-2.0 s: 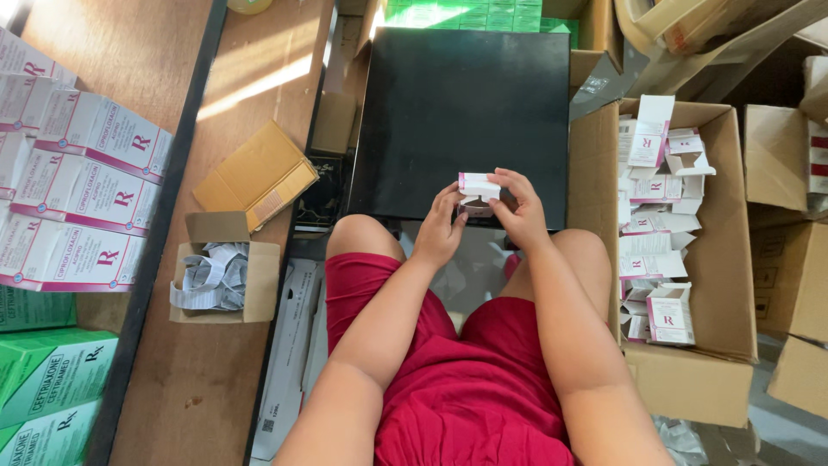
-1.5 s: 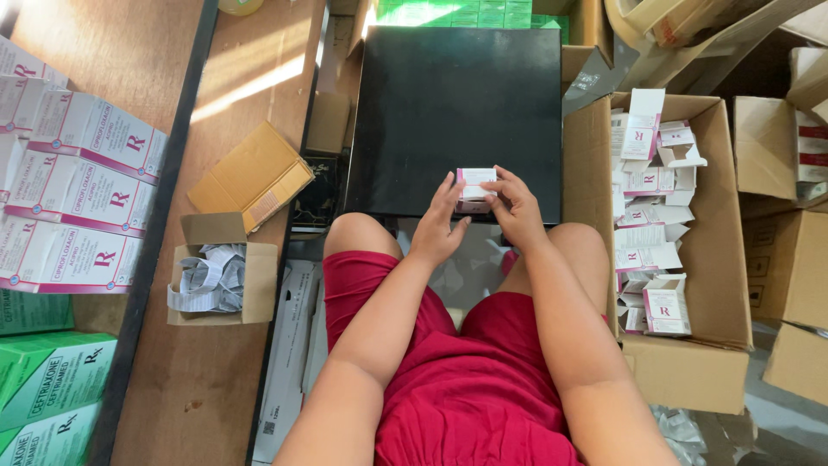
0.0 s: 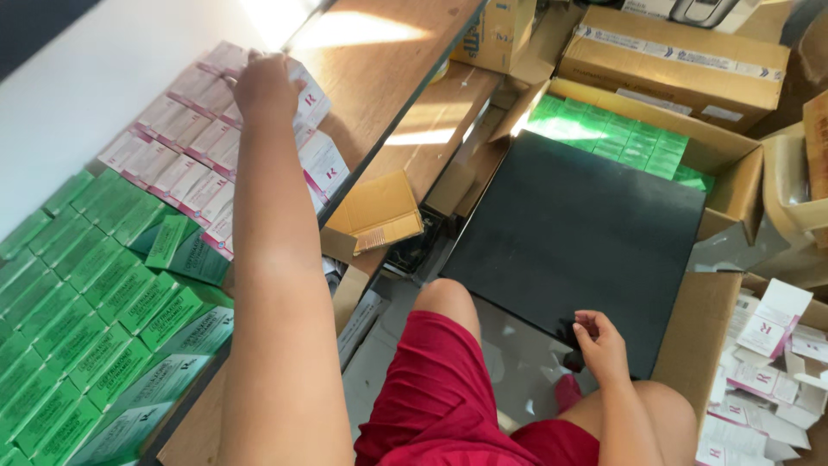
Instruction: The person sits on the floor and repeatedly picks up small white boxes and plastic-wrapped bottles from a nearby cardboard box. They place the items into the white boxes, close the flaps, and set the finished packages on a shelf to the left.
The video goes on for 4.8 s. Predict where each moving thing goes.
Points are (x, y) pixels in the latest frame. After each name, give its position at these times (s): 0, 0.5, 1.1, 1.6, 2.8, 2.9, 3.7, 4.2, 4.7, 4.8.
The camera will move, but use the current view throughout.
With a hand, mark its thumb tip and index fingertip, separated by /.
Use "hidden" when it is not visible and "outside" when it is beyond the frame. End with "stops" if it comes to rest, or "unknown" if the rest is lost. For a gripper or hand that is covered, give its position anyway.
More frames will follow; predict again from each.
white and pink medicine box: (303, 96) (372, 137) stops
white and pink medicine box: outside outside outside outside outside outside outside outside (727, 347) (695, 340)
clear plastic-wrapped bottle: hidden hidden hidden hidden outside (726, 453) (727, 451) (591, 287) (574, 290) (574, 290)
left hand: (303, 87)/(281, 62) (495, 175)/(482, 143) outside (713, 458)/(711, 448) outside outside/(743, 449) outside/(736, 444) (609, 310)/(594, 269) (578, 314)/(554, 264) (602, 347)/(597, 304)
right hand: (575, 326)/(576, 317) (576, 333)/(579, 321) outside outside outside outside outside outside (699, 376)/(696, 328) (669, 368)/(670, 323)

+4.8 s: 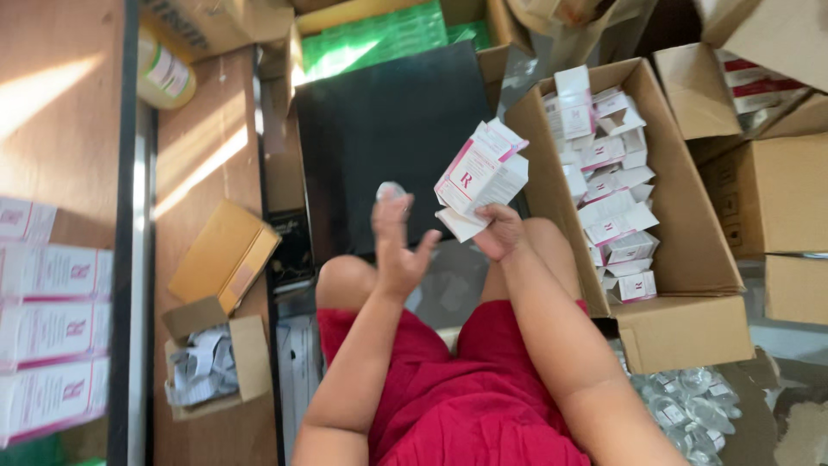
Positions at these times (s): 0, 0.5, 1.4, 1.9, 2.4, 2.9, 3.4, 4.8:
white and pink medicine box: (479, 177) (452, 191) (429, 235) (421, 207) (398, 201) (401, 199) (397, 199) (464, 196)
left hand: (432, 232)/(399, 203) (451, 248)/(443, 221) (457, 256)/(403, 204) (445, 246)/(422, 202) (379, 214)/(411, 202) (386, 215)/(422, 197) (397, 227)/(422, 199) (423, 233)/(410, 191)
right hand: (485, 211)/(469, 172) (483, 185)/(442, 187) (427, 256)/(439, 205) (455, 223)/(453, 176) (420, 238)/(426, 208) (425, 238)/(431, 207) (432, 231)/(437, 217) (470, 191)/(467, 181)

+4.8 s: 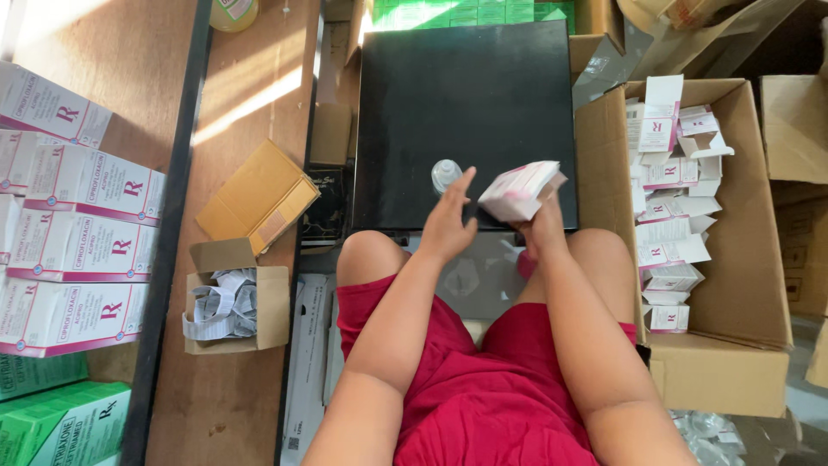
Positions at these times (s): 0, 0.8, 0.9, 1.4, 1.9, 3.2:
white and pink medicine box: (521, 190) (497, 170) stops
clear plastic-wrapped bottle: (446, 176) (446, 176) (446, 176) (446, 176) (446, 176) (485, 238)
folded paper leaflet: hidden hidden hidden (207, 273) (469, 234) (462, 218)
left hand: (472, 220)/(470, 174) (375, 201)/(350, 185) (278, 229)/(252, 224) (234, 289)/(231, 286) (461, 229)/(467, 221) (474, 262)/(469, 223)
right hand: (530, 187)/(527, 175) (573, 164)/(541, 166) (577, 165)/(544, 168) (567, 169)/(560, 166) (463, 239)/(462, 218) (505, 210)/(493, 207)

